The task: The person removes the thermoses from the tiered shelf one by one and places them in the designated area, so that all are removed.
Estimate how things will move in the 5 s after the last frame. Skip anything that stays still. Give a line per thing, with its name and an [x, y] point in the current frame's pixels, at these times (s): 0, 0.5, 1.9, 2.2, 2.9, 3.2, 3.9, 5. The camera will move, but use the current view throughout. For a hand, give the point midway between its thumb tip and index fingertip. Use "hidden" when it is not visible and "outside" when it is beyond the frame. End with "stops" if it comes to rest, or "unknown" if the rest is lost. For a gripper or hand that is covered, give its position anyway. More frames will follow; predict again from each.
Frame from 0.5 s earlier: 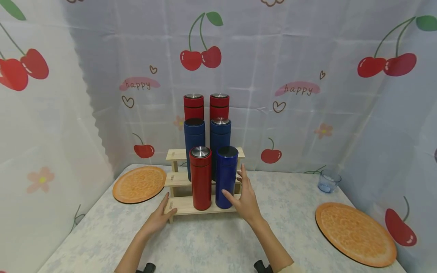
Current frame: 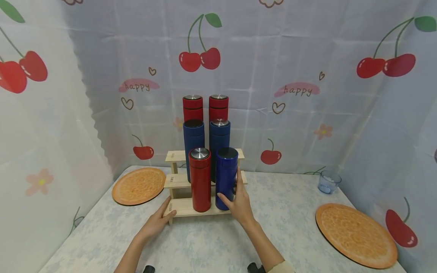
glossy blue thermos with black lid: [226, 179] [245, 185] [262, 168] [262, 171] [262, 172] [262, 171] [256, 168] [256, 168]
right hand: [230, 181] [249, 189] [265, 169] [266, 172] [266, 174] [269, 176] [253, 165] [205, 181]

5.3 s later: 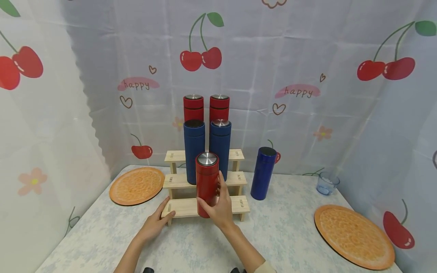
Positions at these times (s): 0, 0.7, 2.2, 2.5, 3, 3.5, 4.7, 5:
glossy red thermos with silver lid: [207, 185] [251, 179] [289, 176] stops
right hand: [211, 186] [254, 182] [292, 176] [292, 176] [297, 181] [276, 170] [224, 153] [225, 155]

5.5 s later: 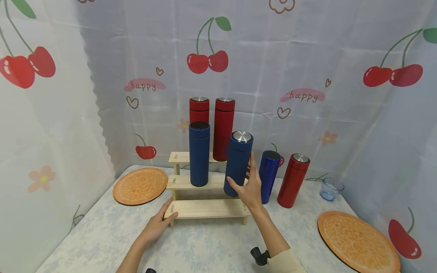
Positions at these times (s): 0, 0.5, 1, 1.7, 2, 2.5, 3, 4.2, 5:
matte navy thermos with silver lid: [238, 164] [281, 170] [302, 188] [302, 198] stops
right hand: [242, 166] [282, 176] [307, 190] [307, 198] [306, 199] [307, 199] [309, 188] [209, 151] [206, 155]

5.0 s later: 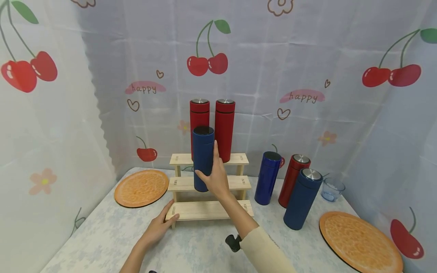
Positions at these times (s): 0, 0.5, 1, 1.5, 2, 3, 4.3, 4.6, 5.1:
matte navy thermos with black lid: [203, 159] [233, 168] [269, 177] [271, 192] [270, 192] [277, 192] stops
right hand: [207, 157] [237, 168] [273, 178] [275, 190] [275, 192] [276, 177] [236, 122] [229, 127] [230, 134]

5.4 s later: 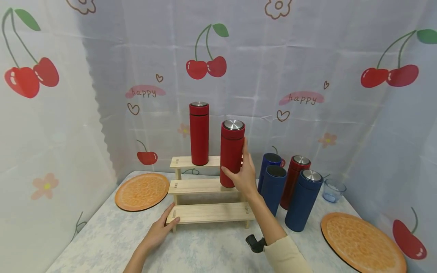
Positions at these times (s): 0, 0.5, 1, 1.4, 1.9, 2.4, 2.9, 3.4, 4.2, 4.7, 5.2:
matte red thermos with silver lid: [231, 153] [267, 196] [316, 222] [319, 223] stops
right hand: [236, 153] [273, 196] [320, 218] [323, 221] [322, 220] [342, 209] [285, 191] [228, 172] [215, 120] [208, 127] [206, 136]

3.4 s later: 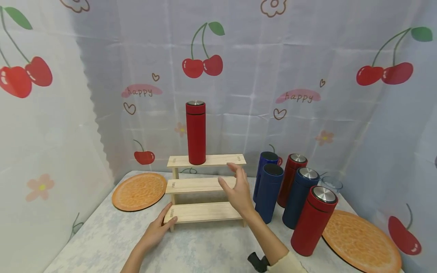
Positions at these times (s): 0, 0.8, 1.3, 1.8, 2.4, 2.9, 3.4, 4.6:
matte red thermos with silver lid: [196, 133] [196, 133] [196, 133] [196, 133] [196, 133] [198, 135] [209, 146] [274, 210]
right hand: [225, 171] [211, 119] [205, 126] [203, 135] [201, 126] [203, 129] [214, 143] [282, 206]

